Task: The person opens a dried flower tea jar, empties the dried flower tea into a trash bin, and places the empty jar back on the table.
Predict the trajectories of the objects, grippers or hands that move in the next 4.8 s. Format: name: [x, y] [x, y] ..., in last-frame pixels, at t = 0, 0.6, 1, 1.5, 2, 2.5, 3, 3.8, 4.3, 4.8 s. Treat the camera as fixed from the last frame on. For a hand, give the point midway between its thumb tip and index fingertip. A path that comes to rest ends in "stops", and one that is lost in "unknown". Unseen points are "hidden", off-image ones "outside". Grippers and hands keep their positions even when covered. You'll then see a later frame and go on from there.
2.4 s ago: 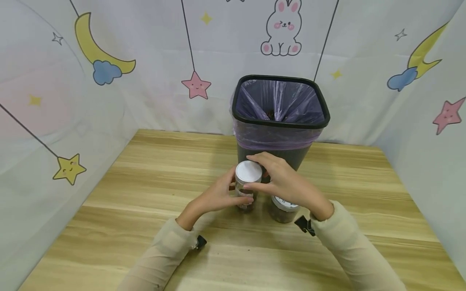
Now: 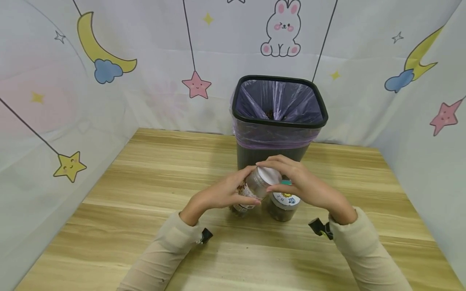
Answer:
round white jar lid: [268, 175] [272, 183] [273, 181] [273, 185] [274, 184] [274, 185] [272, 183] stops

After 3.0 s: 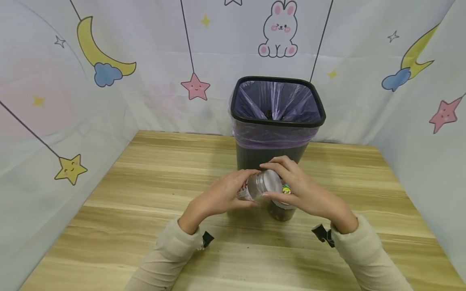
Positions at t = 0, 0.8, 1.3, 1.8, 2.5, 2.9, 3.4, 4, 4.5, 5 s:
round white jar lid: [272, 182] [273, 179] [272, 179] [271, 179] [272, 178] [271, 180] [271, 179] [273, 179] [280, 178] [293, 179]
right hand: [259, 181] [261, 178] [261, 180] [261, 181] [261, 178] [262, 181] [261, 179] [264, 186] [272, 183] [285, 181]

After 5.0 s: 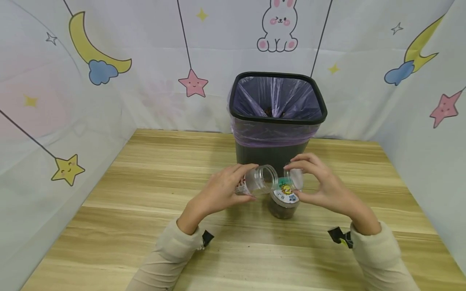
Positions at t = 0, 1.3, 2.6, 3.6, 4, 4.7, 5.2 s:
tall clear flower tea jar: [248, 183] [248, 183] [247, 183] [247, 179] [248, 177] [242, 170] [230, 160]
round white jar lid: [294, 179] [319, 202] [316, 209] stops
left hand: [252, 182] [252, 182] [251, 182] [250, 177] [250, 175] [244, 169] [233, 159]
right hand: [285, 181] [305, 202] [305, 203] [320, 135] [310, 110] stops

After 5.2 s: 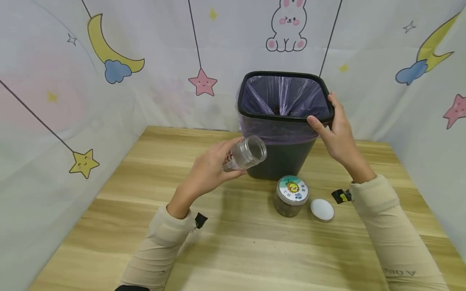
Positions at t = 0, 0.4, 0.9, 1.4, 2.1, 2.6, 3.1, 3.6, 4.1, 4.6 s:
tall clear flower tea jar: [237, 157] [236, 153] [231, 143] [224, 129] [224, 108] [224, 96] [223, 90] [226, 86] [228, 82] [231, 82]
left hand: [241, 156] [239, 151] [233, 141] [226, 126] [227, 106] [229, 96] [232, 90] [236, 87] [241, 84] [244, 83]

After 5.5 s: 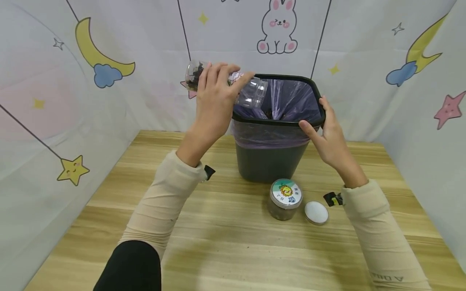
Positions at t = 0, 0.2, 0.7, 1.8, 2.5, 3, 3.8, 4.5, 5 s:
tall clear flower tea jar: [226, 84] [226, 83] [230, 83] [232, 78] [228, 74] [230, 76] [235, 78] stops
left hand: [240, 82] [240, 82] [239, 80] [244, 78] [242, 77] [242, 78] [250, 80] stops

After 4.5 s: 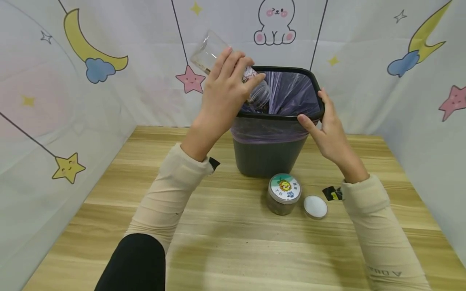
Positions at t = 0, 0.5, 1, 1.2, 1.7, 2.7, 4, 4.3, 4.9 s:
tall clear flower tea jar: [230, 70] [230, 69] [235, 69] [234, 69] [231, 67] [228, 67] [214, 82] [212, 83] [205, 94]
left hand: [247, 74] [248, 75] [250, 74] [251, 72] [254, 78] [250, 74] [222, 81] [214, 82] [205, 94]

